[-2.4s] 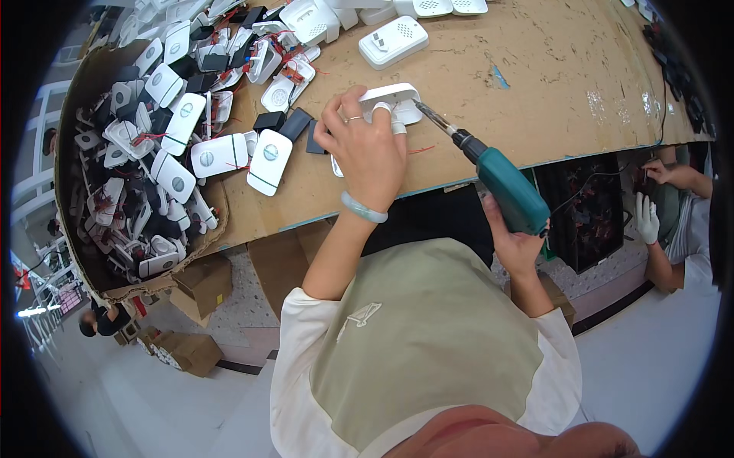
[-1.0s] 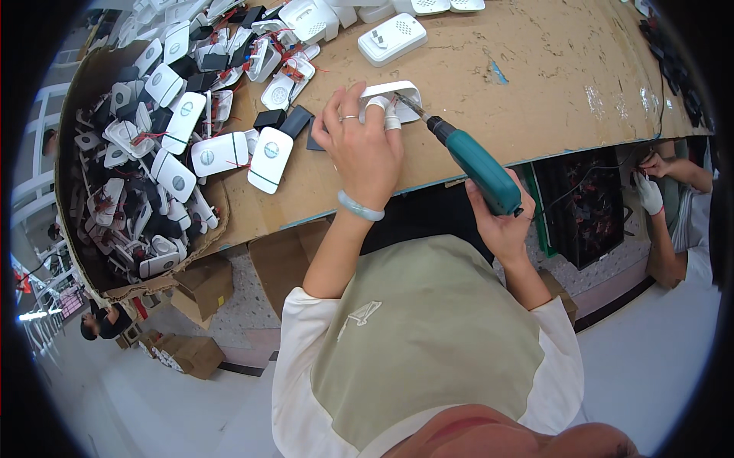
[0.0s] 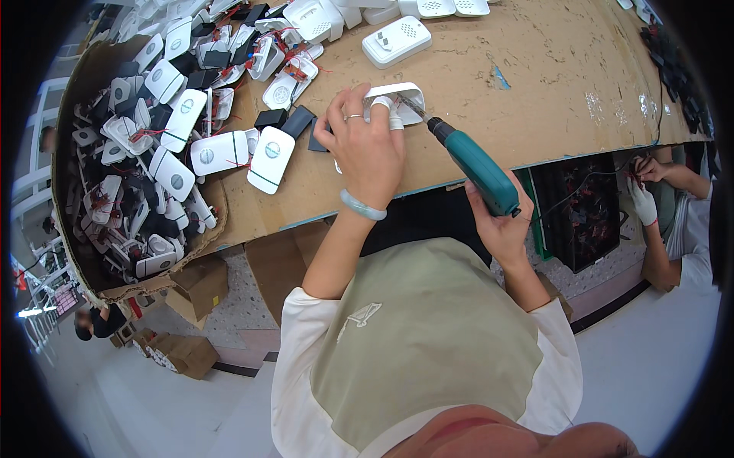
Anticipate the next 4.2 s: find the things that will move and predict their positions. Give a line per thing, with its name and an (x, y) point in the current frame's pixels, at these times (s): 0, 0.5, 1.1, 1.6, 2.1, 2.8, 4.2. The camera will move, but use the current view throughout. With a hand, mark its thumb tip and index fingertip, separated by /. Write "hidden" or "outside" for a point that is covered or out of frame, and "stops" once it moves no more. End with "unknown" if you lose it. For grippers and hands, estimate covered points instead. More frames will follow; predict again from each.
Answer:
teal soldering gun: (479, 169) (505, 183) (519, 186) (556, 163) (537, 164) (553, 158) (572, 166)
white plastic housing: (398, 102) (399, 101) (395, 100) (293, 264) (339, 255) hidden hidden
white wired cover plate: (338, 165) (338, 165) (338, 165) (300, 290) hidden hidden hidden
white plastic housing: (396, 41) (396, 41) (396, 41) (396, 41) (396, 41) (398, 100) (376, 87)
left hand: (388, 120)/(383, 109) (387, 123)/(383, 110) (387, 118)/(378, 107) (294, 266)/(303, 249) (324, 248)/(317, 249) (396, 115)/(367, 92) (382, 120)/(381, 114)
right hand: (470, 186)/(481, 175) (484, 195)/(493, 186) (495, 197)/(500, 190) (519, 177)/(532, 164) (505, 181)/(520, 168) (516, 171)/(529, 151) (526, 176)/(538, 157)

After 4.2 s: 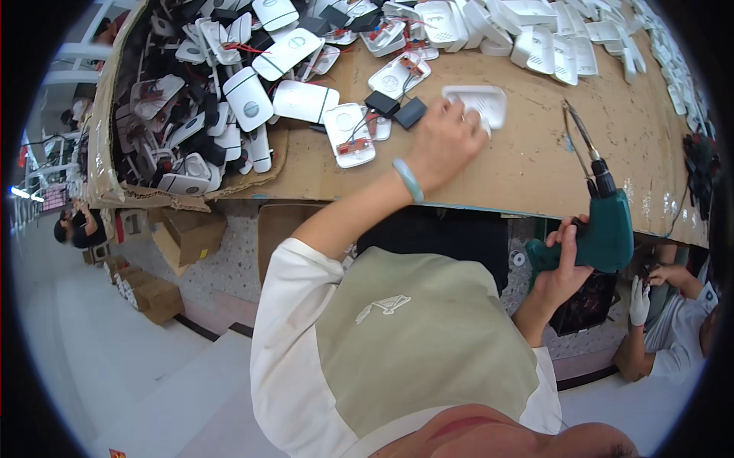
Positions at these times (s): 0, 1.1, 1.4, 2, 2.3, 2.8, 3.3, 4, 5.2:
teal soldering gun: (607, 226) (591, 219) (591, 221) (583, 226) (542, 236) (536, 234) (505, 219) (500, 215) (518, 224)
white plastic housing: (475, 106) (465, 135) stops
white wired cover plate: (350, 135) (367, 149) (353, 128) (351, 132) (363, 145) (358, 146) (377, 160) stops
left hand: (467, 136)/(468, 131) (374, 155)/(365, 143) (371, 158)/(374, 142) (377, 162)/(380, 150) (416, 152)/(415, 141) (411, 155)/(411, 141) (430, 155)/(433, 141) (436, 152)/(429, 146) (437, 149)/(432, 142)
right hand: (570, 223)/(582, 211) (550, 225)/(570, 208) (551, 226)/(568, 210) (544, 232)/(561, 215) (515, 243)/(530, 227) (509, 239)/(518, 229) (493, 229)/(505, 219) (493, 223)/(502, 216) (501, 232)/(512, 224)

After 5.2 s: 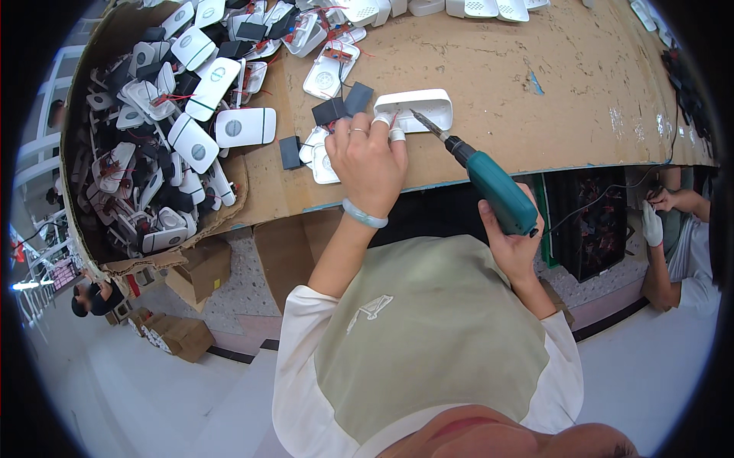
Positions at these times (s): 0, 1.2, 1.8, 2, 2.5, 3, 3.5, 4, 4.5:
teal soldering gun: (499, 190) (480, 176) (479, 178) (480, 178) (490, 181) (518, 195) (567, 190) (576, 177) (557, 170)
white plastic housing: (413, 111) (415, 111) (414, 112) (415, 112) (415, 111) (416, 112) (363, 209) (300, 220) (282, 261)
white wired cover plate: (323, 166) (323, 166) (323, 166) (323, 166) (323, 166) (323, 166) (326, 190) (346, 220) (308, 241)
white wired cover plate: (313, 144) (313, 144) (313, 144) (313, 144) (313, 144) (313, 144) (326, 175) (363, 231) (384, 220)
right hand: (482, 203)/(492, 191) (471, 190)/(482, 176) (473, 192)/(483, 180) (473, 192)/(483, 180) (477, 195)/(490, 182) (494, 206)/(506, 195) (529, 198)/(551, 182) (532, 186)/(549, 163) (516, 186)/(534, 159)

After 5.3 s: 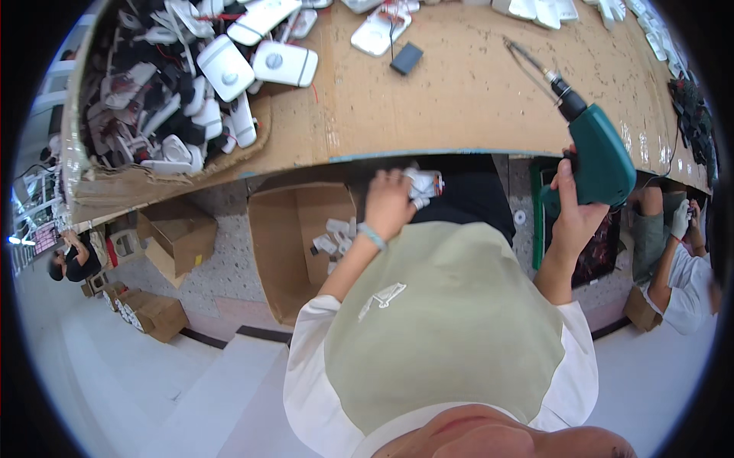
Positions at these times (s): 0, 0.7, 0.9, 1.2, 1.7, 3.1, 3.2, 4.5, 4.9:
teal soldering gun: (599, 152) (606, 158) (610, 150) (615, 159) (610, 155) (553, 161) (550, 159) (546, 149) (555, 154)
white wired cover plate: (423, 184) (357, 73) (398, 80) (454, 95) stops
white plastic housing: hidden outside outside (459, 23) (482, 77) (485, 71) stops
left hand: (414, 198)/(405, 171) (344, 88)/(321, 45) outside (450, 40)/(452, 28) (441, 94)/(423, 66) (463, 99)/(465, 94) stops
right hand: (565, 162)/(580, 145) (579, 160)/(587, 151) (583, 155)/(591, 146) (590, 159)/(598, 151) (580, 160)/(593, 147) (537, 171)/(544, 165) (535, 169)/(543, 164) (536, 160)/(544, 153) (537, 165)/(545, 157)

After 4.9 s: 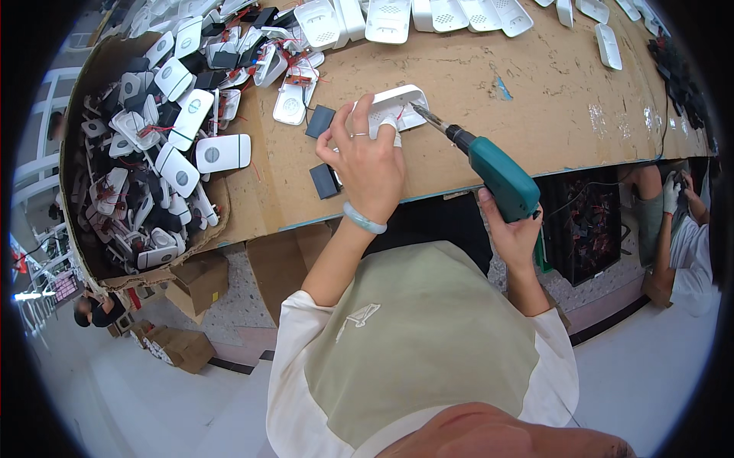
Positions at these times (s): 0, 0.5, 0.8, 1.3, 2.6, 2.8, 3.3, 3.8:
teal soldering gun: (501, 175) (514, 187) (513, 188) (491, 170) (483, 165) stops
left hand: (388, 143)/(387, 141) (386, 144)/(384, 141) (384, 141)/(380, 134) (392, 124)/(383, 116) stops

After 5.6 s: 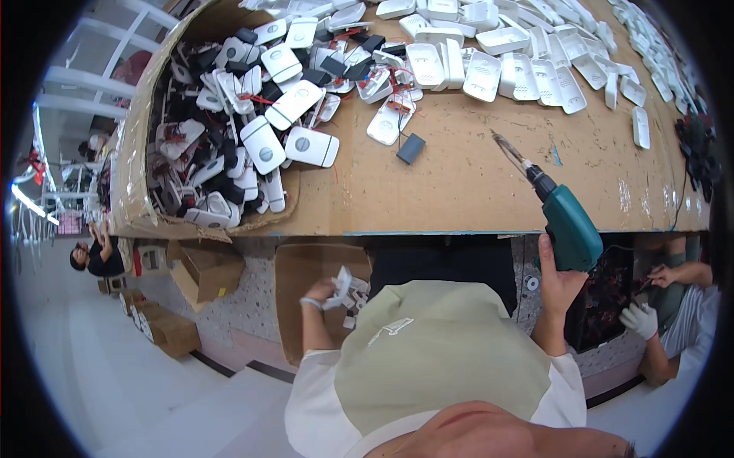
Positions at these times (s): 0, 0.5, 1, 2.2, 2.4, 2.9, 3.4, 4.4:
teal soldering gun: (570, 226) (584, 221) (604, 235) (596, 226) (596, 229) (582, 239) (542, 252) (501, 243)
white wired cover plate: (391, 118) (391, 118) (391, 118) (391, 118) (391, 118) (366, 117) (367, 148) (371, 215)
white plastic housing: (425, 65) (425, 65) (441, 67) (453, 181) (455, 175) (455, 175) (455, 175) (452, 181)
white plastic housing: (454, 64) (454, 64) (477, 70) (448, 133) stops
white plastic housing: (482, 77) (482, 77) (484, 116) (500, 149) stops
left hand: (337, 288)/(339, 286) (371, 281)/(371, 286) (450, 110)/(452, 97) (438, 217)/(448, 202) (440, 181)/(428, 158) (379, 125)/(371, 109) (421, 190)/(432, 179) (428, 196)/(421, 191)
right hand: (545, 235)/(559, 224) (554, 228)/(565, 220) (577, 237)/(586, 228) (565, 231)/(577, 222) (565, 231)/(578, 222) (551, 244)/(567, 235) (515, 260)/(530, 248) (494, 253)/(502, 244)

